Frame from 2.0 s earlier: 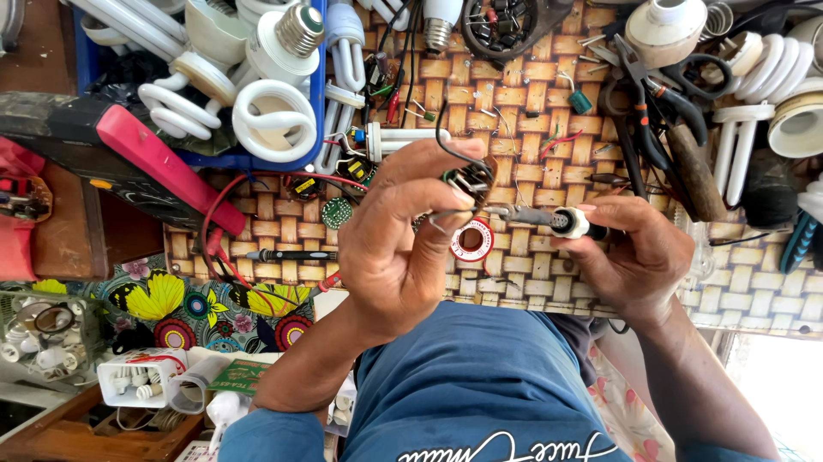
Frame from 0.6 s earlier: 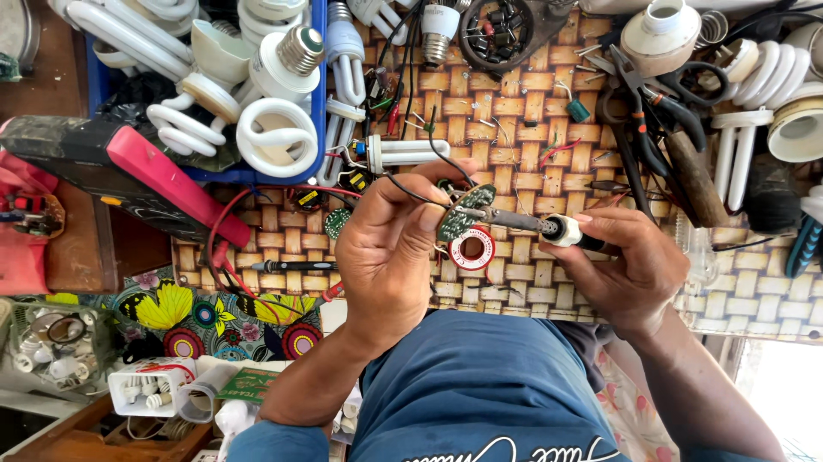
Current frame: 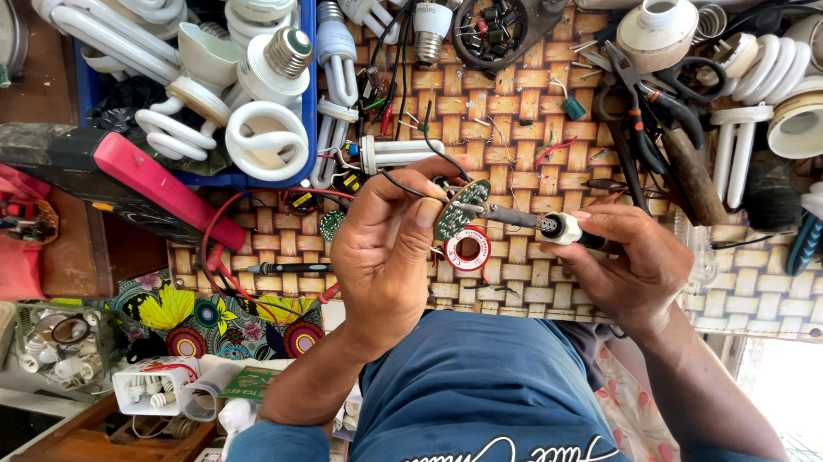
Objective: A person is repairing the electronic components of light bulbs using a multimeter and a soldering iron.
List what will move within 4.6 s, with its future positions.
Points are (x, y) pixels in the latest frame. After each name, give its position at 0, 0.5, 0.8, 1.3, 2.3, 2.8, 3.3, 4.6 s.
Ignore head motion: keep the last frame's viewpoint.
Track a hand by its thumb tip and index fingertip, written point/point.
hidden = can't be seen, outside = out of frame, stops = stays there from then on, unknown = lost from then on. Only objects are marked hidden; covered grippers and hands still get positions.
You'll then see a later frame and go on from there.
round green circuit board: (460, 209) (462, 204) (457, 202) (453, 198) (443, 185) (524, 208) (538, 217) (509, 170)
soldering iron: (557, 227) (563, 225) (561, 224) (559, 224) (563, 228) (600, 180) (634, 177) (604, 166)
short black wire: (401, 185) (405, 173) (396, 166) (395, 163) (388, 173) (437, 200) (489, 228) hidden
left hand: (429, 204)/(432, 194) (433, 197)/(437, 184) (423, 187)/(430, 178) (420, 181)/(423, 171) (411, 185)/(414, 175) (500, 224)/(509, 212) (492, 237)/(503, 224) (542, 195)/(502, 139)
right hand: (549, 252)/(585, 219) (559, 248)/(590, 217) (555, 246)/(588, 216) (557, 249)/(587, 217) (555, 251)/(587, 222) (542, 203)/(544, 186) (568, 211)/(570, 204) (592, 201)/(553, 197)

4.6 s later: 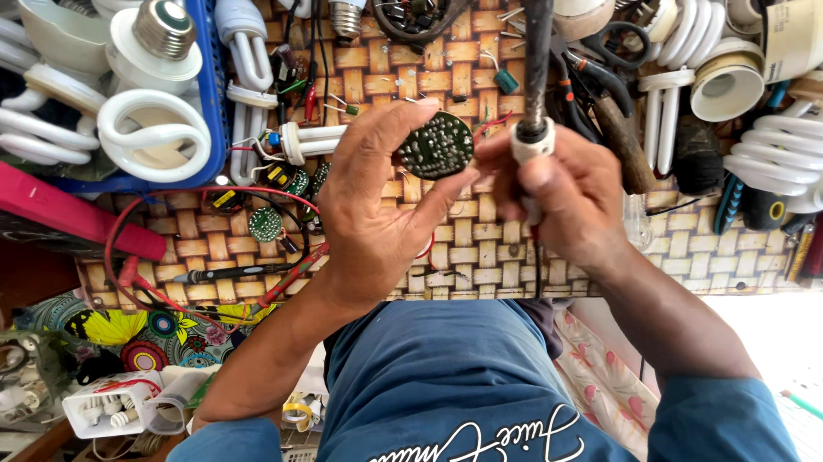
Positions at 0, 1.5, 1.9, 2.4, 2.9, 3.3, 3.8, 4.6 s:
round green circuit board: (435, 145) (400, 148) (380, 130) (346, 128) (340, 126) (345, 128) stops
soldering iron: (532, 133) (589, 124) (569, 135) (543, 151) (536, 148) (531, 146) stops
left hand: (473, 170)/(422, 110) (375, 179)/(425, 107) (378, 174)/(398, 95) (365, 150)/(321, 83) (346, 131)/(315, 87) (355, 134)/(326, 86) (351, 135)/(327, 89) (356, 134)/(333, 89)
right hand: (522, 172)/(486, 172) (588, 144)/(581, 102) (565, 158)/(564, 107) (532, 174)/(543, 127) (526, 165)/(537, 128) (523, 165)/(532, 128) (518, 164)/(528, 127) (515, 163)/(528, 132)

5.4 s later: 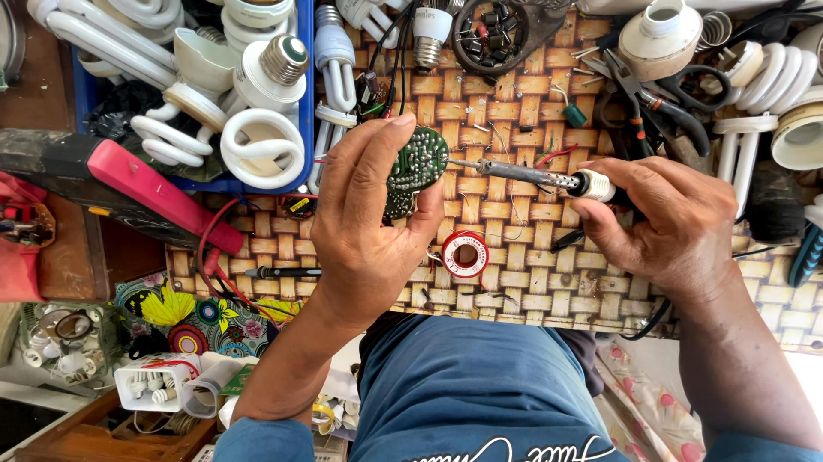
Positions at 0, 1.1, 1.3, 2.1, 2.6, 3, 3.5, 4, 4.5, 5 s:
round green circuit board: (418, 159) (420, 159) (420, 161) (420, 157) (421, 157) (412, 159) (421, 157) (443, 116) (466, 94) (458, 97)
soldering iron: (589, 185) (585, 182) (585, 183) (590, 185) (586, 186) (597, 185) (584, 184) (612, 163) (644, 139) (653, 146)
left hand: (424, 165)/(405, 127) (430, 160)/(407, 130) (432, 162)/(406, 131) (428, 160)/(403, 126) (430, 160)/(410, 123) (424, 164)/(398, 130) (432, 162)/(408, 125) (452, 127)/(429, 76) (479, 108)/(458, 54) (480, 114)/(445, 63)
right hand: (575, 199)/(593, 171) (571, 194)/(588, 168) (572, 194)/(589, 167) (573, 198)/(594, 171) (572, 197)/(589, 172) (583, 197)/(598, 168) (570, 196)/(588, 169) (604, 177)/(622, 146) (629, 154)/(647, 125) (641, 156)/(654, 119)

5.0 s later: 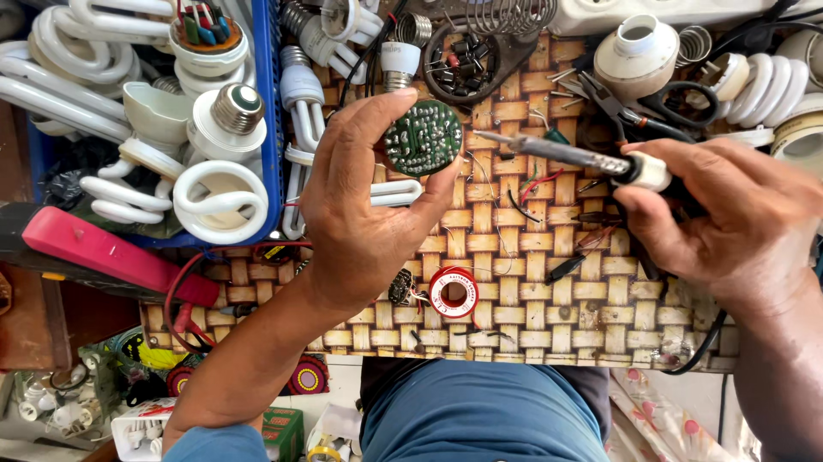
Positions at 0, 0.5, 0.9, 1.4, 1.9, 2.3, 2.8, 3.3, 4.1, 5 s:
round green circuit board: (422, 136) (438, 147) (456, 159) (455, 159) (457, 158) (454, 148) (415, 127) (424, 138) (428, 146) (428, 152)
soldering iron: (640, 171) (672, 165) (671, 168) (661, 172) (653, 171) (647, 171) (638, 176) (629, 176) stops
left hand: (448, 151)/(402, 102) (462, 188)/(440, 100) (444, 195)/(464, 117) (431, 184)/(480, 134) (434, 168)/(475, 136) (446, 175)/(467, 122) (441, 162)/(402, 86) (441, 152)/(409, 99) (456, 157)/(413, 113) (467, 159)/(416, 122)
right hand: (628, 183)/(639, 142) (657, 187)/(675, 133) (658, 187)/(671, 136) (644, 193)/(661, 140) (636, 186)/(653, 138) (630, 190)/(647, 141) (622, 194)/(640, 149) (611, 191)/(627, 150) (612, 191)/(626, 154) (606, 190)/(623, 155)

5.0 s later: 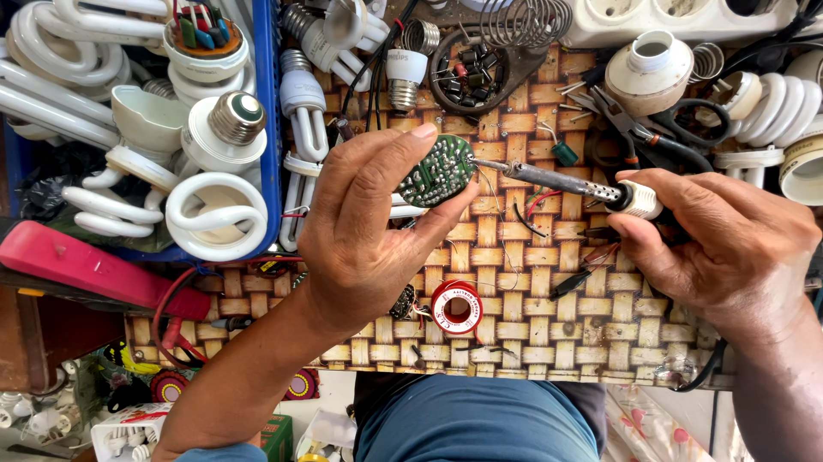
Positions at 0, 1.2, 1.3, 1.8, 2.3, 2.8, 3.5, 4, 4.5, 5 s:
round green circuit board: (437, 171) (439, 174) (439, 175) (447, 165) (430, 165) (422, 153) (422, 207) (453, 216) (466, 245) (470, 247)
soldering iron: (633, 199) (634, 199) (633, 199) (627, 198) (633, 187) (596, 183) (560, 177) stops
short red wire: (540, 199) (540, 199) (540, 199) (540, 199) (540, 199) (540, 199) (540, 199) (553, 215) (566, 231) (539, 225)
left hand: (476, 178)/(427, 141) (473, 180)/(428, 148) (470, 179)/(428, 149) (462, 168)/(438, 147) (460, 164)/(415, 142) (452, 162)/(410, 114) (439, 221)/(426, 168) (461, 236)/(459, 188) (476, 270)/(481, 229) (496, 278)/(500, 233)
right hand: (615, 210)/(632, 175) (615, 213)/(634, 175) (612, 211)/(633, 173) (603, 213)/(633, 172) (609, 204)/(635, 163) (590, 192)/(614, 164) (561, 190)/(586, 174) (543, 226)/(550, 236) (564, 222)/(576, 249) (564, 226)/(563, 250)

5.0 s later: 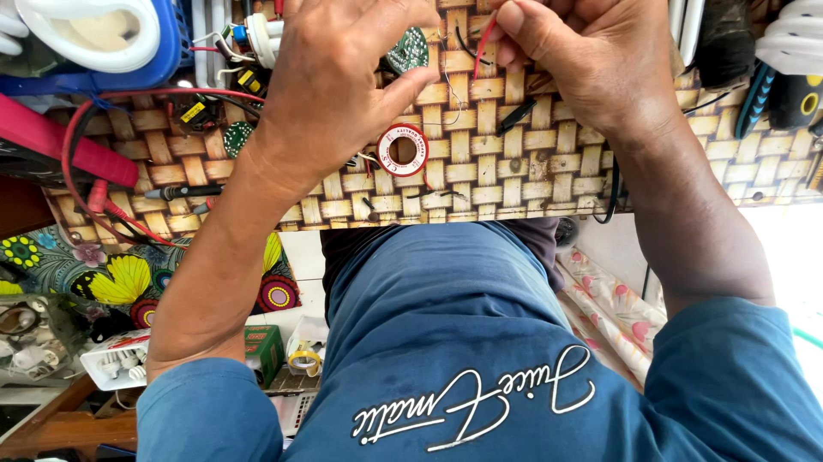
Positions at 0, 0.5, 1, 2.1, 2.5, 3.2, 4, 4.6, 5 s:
short red wire: (485, 38) (479, 35) (486, 17) outside outside (437, 5) (439, 32) (433, 31) (428, 34)
left hand: (438, 87)/(433, 11) (481, 54)/(467, 39) (481, 43)/outside outside outside outside (417, 22)/(406, 25) (419, 20)/(404, 26) (410, 29)/(402, 30)
right hand: (504, 2)/(505, 38) (504, 15)/(504, 16) outside outside outside (462, 3)/outside (419, 36)/(435, 25) (438, 26)/(435, 23) (436, 28)/(436, 28)

